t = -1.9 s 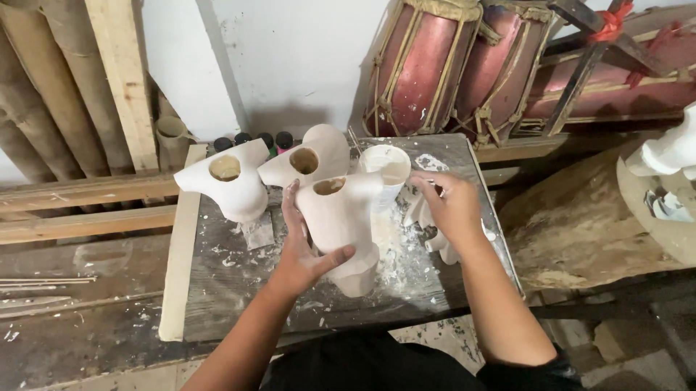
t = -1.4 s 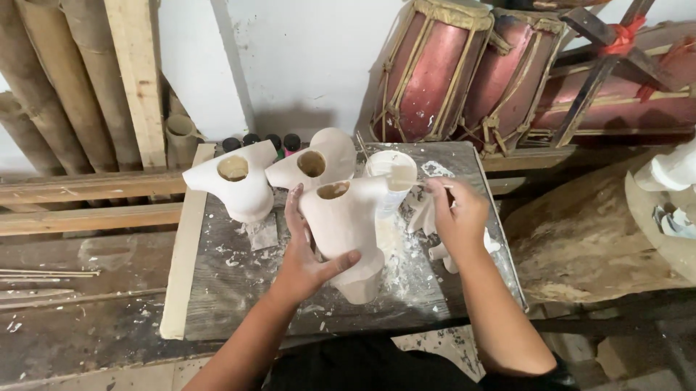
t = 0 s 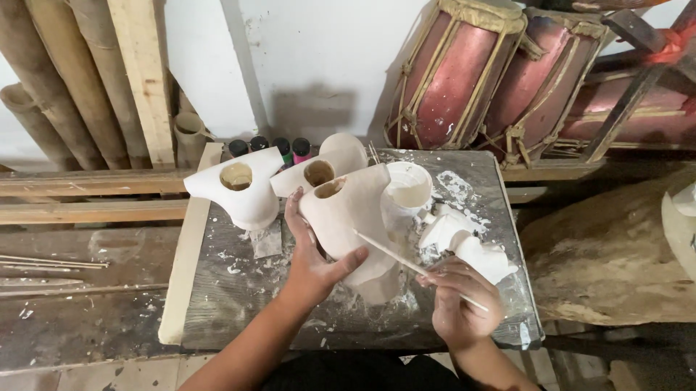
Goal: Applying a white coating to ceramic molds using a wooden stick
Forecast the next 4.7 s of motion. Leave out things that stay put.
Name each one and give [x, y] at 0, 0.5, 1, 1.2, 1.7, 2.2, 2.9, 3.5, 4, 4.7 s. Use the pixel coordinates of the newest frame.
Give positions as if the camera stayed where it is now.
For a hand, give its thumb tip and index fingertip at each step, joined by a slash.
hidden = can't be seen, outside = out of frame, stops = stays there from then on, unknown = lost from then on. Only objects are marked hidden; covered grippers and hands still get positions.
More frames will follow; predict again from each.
off-white torso-shaped mold: [353, 228] [356, 231] [354, 228] [354, 229] [352, 229] [351, 226] [354, 229] [358, 248] [354, 256] [350, 254]
thin wooden brush stick: [420, 270] [427, 258] [409, 280] [425, 266] [409, 285] [429, 270] [426, 257] [398, 244] [405, 247] [400, 241]
left hand: [363, 250]/[299, 190] [363, 254]/[301, 191] [367, 259]/[301, 192] [363, 258]/[298, 193] [367, 258]/[297, 191] [362, 258]/[296, 190] [358, 255]/[302, 187] [345, 254]/[316, 187] [338, 265]/[314, 188] [336, 268]/[308, 187]
right hand: [437, 288]/[430, 278] [448, 273]/[445, 270] [422, 299]/[419, 293] [438, 280]/[434, 277] [421, 304]/[417, 295] [437, 293]/[439, 282] [445, 269]/[440, 269] [412, 261]/[407, 263] [421, 265]/[408, 268] [420, 253]/[417, 252]

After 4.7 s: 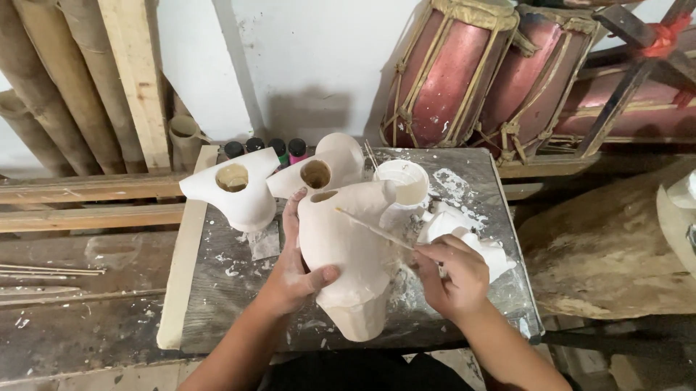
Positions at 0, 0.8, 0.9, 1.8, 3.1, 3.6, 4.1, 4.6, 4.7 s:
off-white torso-shaped mold: [346, 254] [338, 238] [339, 237] [344, 243] [343, 235] [344, 234] stops
thin wooden brush stick: [396, 240] [432, 223] [442, 221] [423, 273] [405, 267] [416, 248] [413, 261] [431, 234] [438, 235]
left hand: [331, 269]/[302, 188] [340, 266]/[289, 195] [343, 265]/[288, 195] [332, 268]/[294, 193] [339, 256]/[294, 191] [344, 257]/[295, 192] [350, 257]/[296, 192] [359, 262]/[294, 186] [354, 261]/[290, 185]
right hand: [415, 252]/[412, 251] [460, 252]/[462, 237] [474, 249]/[469, 237] [419, 297]/[429, 285] [419, 288]/[413, 277] [432, 263]/[424, 255] [433, 278]/[423, 269] [427, 239]/[433, 237] [427, 238]/[437, 238]

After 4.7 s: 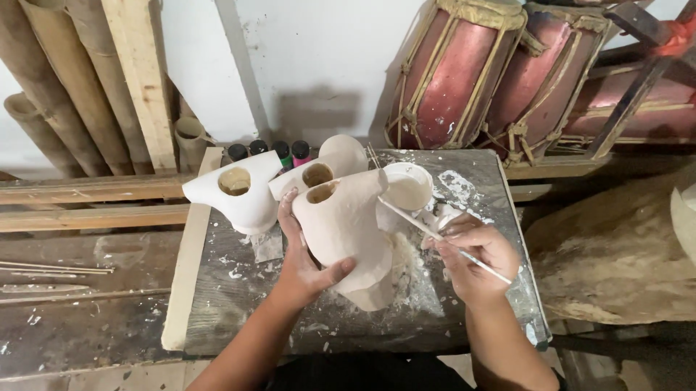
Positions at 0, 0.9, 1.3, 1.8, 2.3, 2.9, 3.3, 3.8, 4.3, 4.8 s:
thin wooden brush stick: [443, 240] [417, 263] [411, 275] [427, 249] [412, 273] [415, 276] [408, 292] [422, 276] [403, 296] [426, 274]
right hand: [431, 243]/[442, 242] [418, 264]/[428, 273] [410, 279]/[422, 281] [422, 252]/[427, 254] [410, 275]/[419, 279] [413, 277]/[420, 282] [406, 298]/[417, 298] [419, 279]/[427, 284] [400, 300]/[412, 302] [421, 276]/[430, 280]

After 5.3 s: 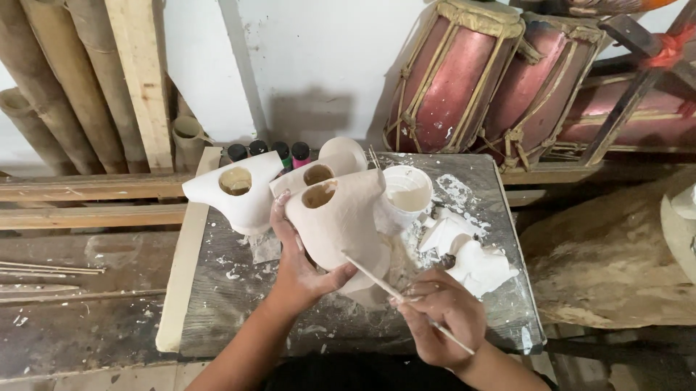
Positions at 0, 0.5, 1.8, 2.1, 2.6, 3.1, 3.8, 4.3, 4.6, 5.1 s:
thin wooden brush stick: [406, 302] [416, 275] [416, 282] [417, 285] [398, 295] [413, 279] [403, 283] [420, 245] [408, 262] [430, 230]
right hand: [405, 304]/[415, 310] [424, 273]/[425, 279] [417, 277]/[420, 285] [415, 281]/[418, 293] [397, 296]/[402, 299] [413, 278]/[420, 280] [404, 284]/[413, 288] [423, 247]/[424, 249] [409, 263]/[416, 265] [429, 235]/[425, 239]

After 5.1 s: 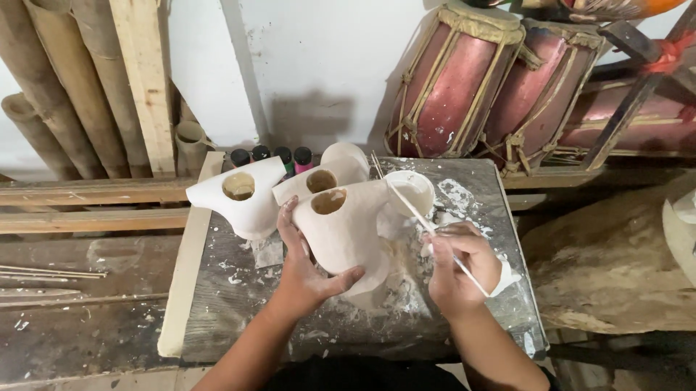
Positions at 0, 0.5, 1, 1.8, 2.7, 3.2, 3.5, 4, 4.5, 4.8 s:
thin wooden brush stick: [434, 235] [422, 262] [438, 267] [407, 195] [437, 190] [428, 241] [423, 248] [438, 251] [438, 256] [426, 279]
left hand: [356, 274]/[288, 196] [353, 267]/[300, 197] [367, 278]/[295, 221] [342, 279]/[296, 195] [339, 276]/[291, 191] [340, 271]/[296, 190] [340, 271]/[294, 192] [333, 277]/[292, 192] stops
right hand: [433, 240]/[429, 244] [420, 264]/[420, 265] [438, 265]/[439, 269] [407, 198]/[408, 199] [460, 174]/[451, 183] [478, 238]/[455, 243] [470, 246]/[449, 249] [466, 273]/[456, 261] [468, 279]/[448, 265] [459, 308]/[439, 293]

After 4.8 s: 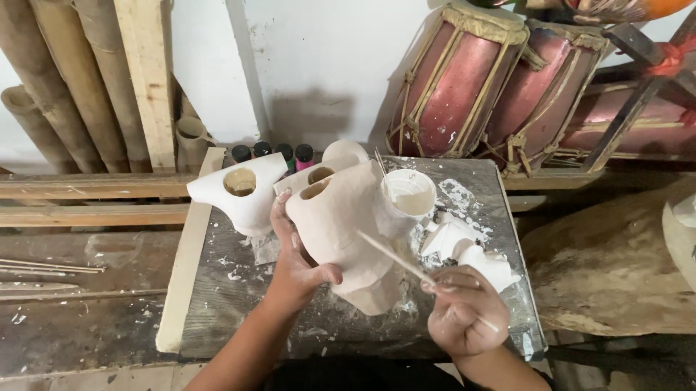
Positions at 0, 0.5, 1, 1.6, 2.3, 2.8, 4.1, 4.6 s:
off-white torso-shaped mold: [345, 231] [344, 232] [341, 231] [341, 232] [343, 231] [341, 233] [350, 250] [347, 250]
thin wooden brush stick: [426, 279] [412, 299] [409, 297] [420, 284] [416, 282] [433, 260] [392, 225] [408, 229]
left hand: [333, 276]/[289, 190] [337, 276]/[293, 190] [335, 278]/[289, 190] [339, 280]/[289, 191] [328, 276]/[288, 189] [328, 278]/[288, 192] [326, 286]/[311, 192] [330, 289]/[304, 190]
right hand: [459, 309]/[440, 293] [450, 329]/[427, 314] [446, 330]/[424, 311] [459, 310]/[441, 294] [457, 306]/[438, 295] [462, 280]/[450, 271] [432, 210]/[417, 224] [456, 202]/[436, 223]

